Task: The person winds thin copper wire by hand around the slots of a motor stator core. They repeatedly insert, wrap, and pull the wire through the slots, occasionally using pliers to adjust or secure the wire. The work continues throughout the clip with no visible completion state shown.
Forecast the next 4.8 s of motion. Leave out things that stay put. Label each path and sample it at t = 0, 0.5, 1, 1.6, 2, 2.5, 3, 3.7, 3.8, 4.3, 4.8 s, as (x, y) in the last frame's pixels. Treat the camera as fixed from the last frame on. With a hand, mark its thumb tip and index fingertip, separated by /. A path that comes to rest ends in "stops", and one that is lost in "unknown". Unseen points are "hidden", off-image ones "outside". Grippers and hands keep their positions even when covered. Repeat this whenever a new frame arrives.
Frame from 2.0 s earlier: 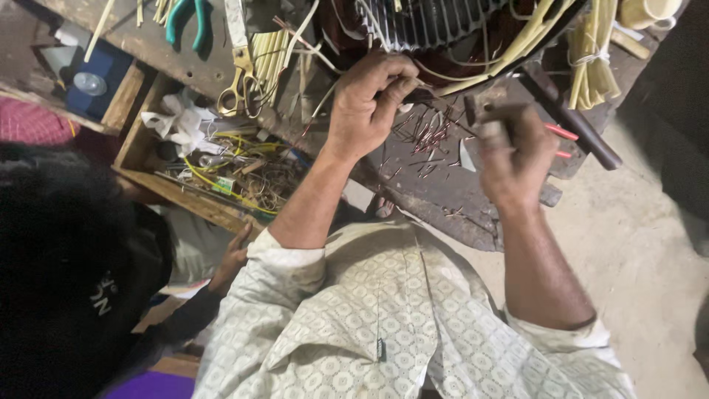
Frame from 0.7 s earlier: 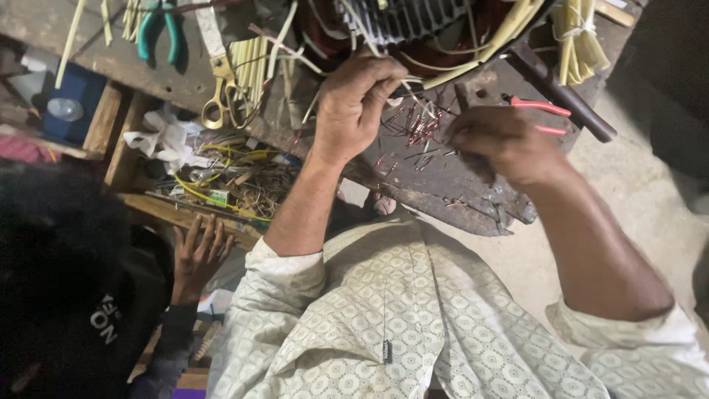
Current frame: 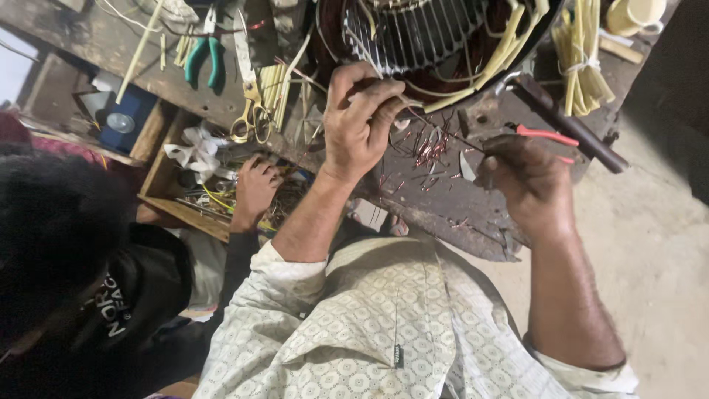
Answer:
small metal scraper blade: (470, 145) (398, 75) hidden hidden hidden hidden hidden hidden hidden (464, 139) (450, 127)
sleeved copper wire lead: (414, 107) (393, 73) (404, 90) (407, 95) (424, 86) (431, 89) (434, 83) (432, 94) (414, 98) (437, 93) (388, 73)
left hand: (403, 101)/(396, 88) (389, 78)/(387, 70) (396, 80)/(399, 75) (398, 80)/(400, 73) (401, 83)/(401, 75) (394, 92)/(398, 90) (398, 89)/(403, 87) (396, 101)/(405, 99) (394, 103)/(401, 97) (410, 96)/(410, 89) (386, 83)/(393, 79)
right hand: (488, 161)/(483, 145) (434, 94)/(416, 65) (440, 79)/(439, 73) (446, 74)/(434, 59) (480, 60)/(479, 52) (486, 74)/(481, 44) (485, 79)/(480, 69) (461, 109)/(459, 94) (424, 105)/(417, 90) (468, 172)/(463, 155) (413, 79)/(406, 63)

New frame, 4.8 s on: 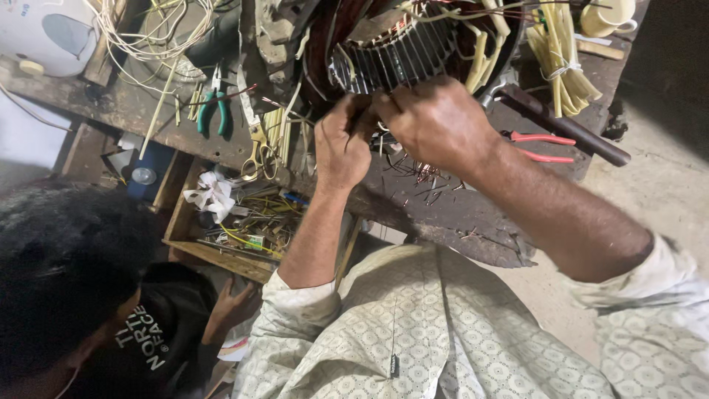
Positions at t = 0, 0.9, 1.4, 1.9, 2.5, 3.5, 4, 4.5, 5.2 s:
small metal scraper blade: (436, 142) (404, 123) (418, 134) hidden hidden hidden hidden hidden hidden
sleeved copper wire lead: (371, 102) (387, 123) (388, 120) (392, 119) (394, 124) (404, 145) (413, 140) (395, 117) (420, 106)
left hand: (370, 110)/(377, 106) (379, 127)/(379, 118) (371, 131)/(384, 120) (364, 136)/(383, 117) (366, 130)/(382, 118) (392, 130)/(393, 127) (394, 122)/(397, 122) (387, 108)/(388, 103) (395, 109)/(396, 104)
right hand: (393, 104)/(386, 91) (423, 127)/(422, 109) (397, 135)/(405, 137) (405, 146)/(423, 131) (407, 144)/(424, 144) (432, 177)/(430, 174) (434, 167)/(431, 163) (421, 116)/(414, 98) (466, 103)/(464, 96)

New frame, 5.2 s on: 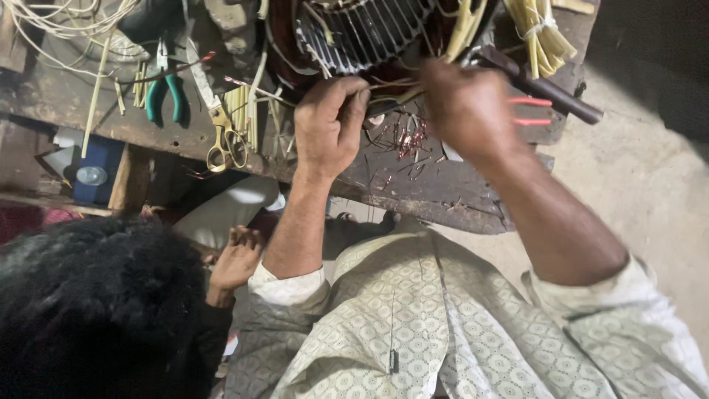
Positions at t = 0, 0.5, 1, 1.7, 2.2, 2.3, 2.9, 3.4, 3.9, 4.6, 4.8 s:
small metal scraper blade: hidden (403, 106) (424, 126) (450, 150) (440, 120) (445, 119) (444, 116) hidden hidden hidden hidden
sleeved copper wire lead: (390, 86) (376, 99) (383, 107) (347, 95) (319, 94) (323, 91) (322, 88) hidden hidden hidden hidden
sleeved copper wire lead: hidden hidden hidden hidden (327, 55) (327, 55) (327, 55) (372, 75) (363, 78) (364, 76) (375, 74)
left hand: (364, 91)/(365, 86) (350, 108)/(373, 90) (362, 104)/(370, 100) (322, 100)/(331, 89) (294, 99)/(293, 85) (298, 102)/(298, 90) (336, 125)/(349, 118) (370, 59)/(383, 37) (341, 65)/(370, 41) (344, 70)/(359, 44) (361, 56)/(374, 47)
right hand: (436, 80)/(433, 73) (384, 105)/(384, 111) (395, 123)/(418, 110) (447, 159)/(461, 144) (445, 149)/(453, 133) (455, 139)/(457, 128) (468, 116)/(457, 114) (436, 100)/(441, 95) (370, 65)/(387, 66) (380, 66)/(408, 52) (410, 102)/(425, 106)

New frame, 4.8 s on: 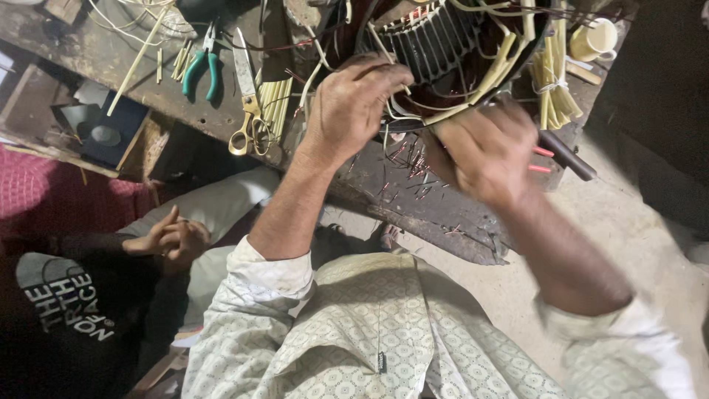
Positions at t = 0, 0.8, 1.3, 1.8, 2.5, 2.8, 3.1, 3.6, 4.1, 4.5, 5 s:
small metal scraper blade: hidden (420, 115) (443, 138) (468, 164) (435, 128) (480, 147) (479, 148) (478, 149) (476, 150) hidden hidden
sleeved copper wire lead: (403, 98) (397, 87) (406, 93) (405, 93) (394, 86) (404, 95) (398, 91) (413, 101) (417, 103) (397, 102) (421, 103)
left hand: (394, 79)/(407, 75) (384, 76)/(395, 68) (386, 82)/(398, 71) (396, 85)/(405, 77) (389, 89)/(400, 77) (392, 90)/(403, 81) (375, 83)/(387, 71) (386, 89)/(400, 83) (392, 92)/(404, 84) (380, 96)/(384, 83) (400, 87)/(403, 82)
right hand: (430, 126)/(442, 132) (404, 105)/(420, 99) (434, 92)/(460, 89) (451, 127)/(458, 139) (402, 104)/(398, 109) (471, 145)/(466, 154) (422, 106)/(431, 102) (412, 126)/(411, 122) (462, 121)/(481, 117) (422, 99)/(431, 99) (423, 153)/(433, 153)

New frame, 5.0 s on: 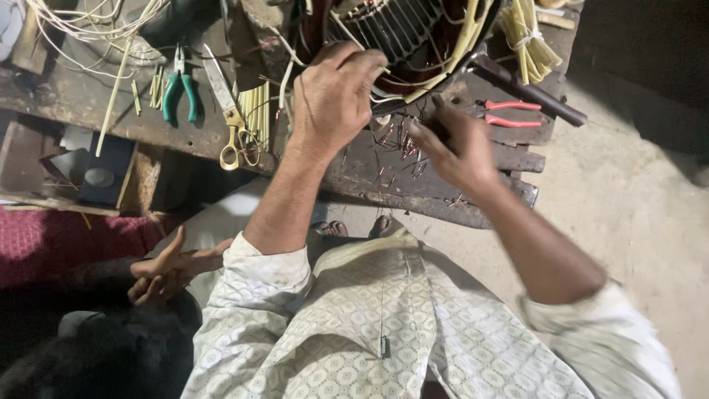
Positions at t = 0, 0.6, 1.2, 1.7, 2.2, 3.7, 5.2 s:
sleeved copper wire lead: (399, 79) (396, 74) (387, 78) (381, 88) (376, 86) (400, 78) (404, 75)
left hand: (375, 66)/(378, 61) (369, 68)/(375, 61) (362, 82)/(369, 61) (360, 84)/(376, 64) (352, 86)/(372, 69) (374, 70)/(374, 61) (376, 76)/(372, 71)
right hand: (411, 129)/(420, 127) (462, 99)/(455, 104) (403, 88)/(406, 78) (398, 92)/(393, 85) (388, 91)/(380, 91) (440, 110)/(441, 78) (453, 84)/(451, 83)

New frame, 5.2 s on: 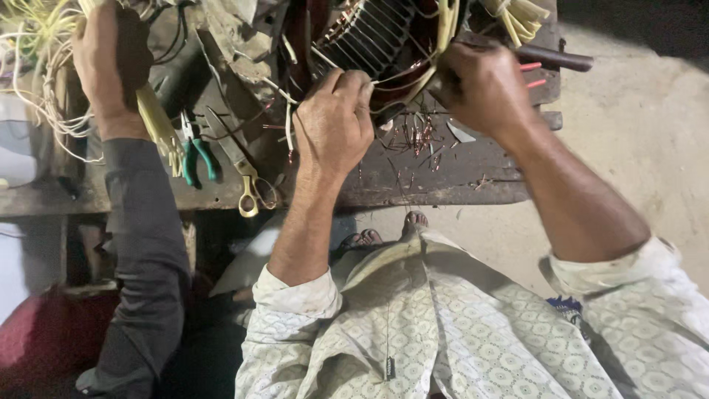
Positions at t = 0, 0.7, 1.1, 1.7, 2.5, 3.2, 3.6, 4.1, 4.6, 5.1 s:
small metal scraper blade: hidden hidden hidden (373, 91) (422, 62) (371, 89) hidden hidden hidden hidden
sleeved copper wire lead: (393, 79) (391, 74) (390, 79) (370, 90) (386, 87) (359, 90) (357, 96) (366, 91) (351, 82) (352, 85)
left hand: (366, 87)/(362, 83) (363, 85)/(359, 83) (364, 87)/(362, 84) (353, 92)/(358, 80) (353, 91)/(361, 78) (350, 81)/(352, 75) (346, 81)/(345, 77) (351, 82)/(346, 76) (345, 80)/(344, 73) (342, 85)/(339, 75)
right hand: (444, 71)/(442, 70) (433, 84)/(425, 62) (480, 36)/(471, 32) (388, 87)/(391, 102) (431, 81)/(445, 67) (377, 104)/(379, 121) (426, 77)/(427, 93) (404, 109)/(411, 94) (362, 77)/(365, 105) (362, 93)/(372, 67)

